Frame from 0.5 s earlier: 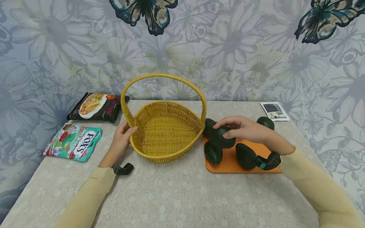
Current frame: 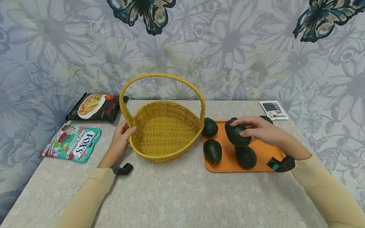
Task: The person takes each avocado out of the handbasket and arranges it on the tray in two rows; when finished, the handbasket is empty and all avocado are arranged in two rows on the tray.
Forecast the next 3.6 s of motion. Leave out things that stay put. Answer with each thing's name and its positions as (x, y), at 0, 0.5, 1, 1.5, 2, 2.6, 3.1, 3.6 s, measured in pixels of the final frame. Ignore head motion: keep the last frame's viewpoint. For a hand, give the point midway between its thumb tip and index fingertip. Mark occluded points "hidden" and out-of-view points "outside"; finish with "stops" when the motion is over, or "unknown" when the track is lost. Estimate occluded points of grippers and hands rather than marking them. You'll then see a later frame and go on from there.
dark green avocado: (238, 134) (255, 135) (267, 144) (275, 150) (277, 151) (278, 151) stops
right hand: (230, 130) (248, 130) (261, 140) (267, 145) (267, 147) (269, 147) (272, 146) (278, 144)

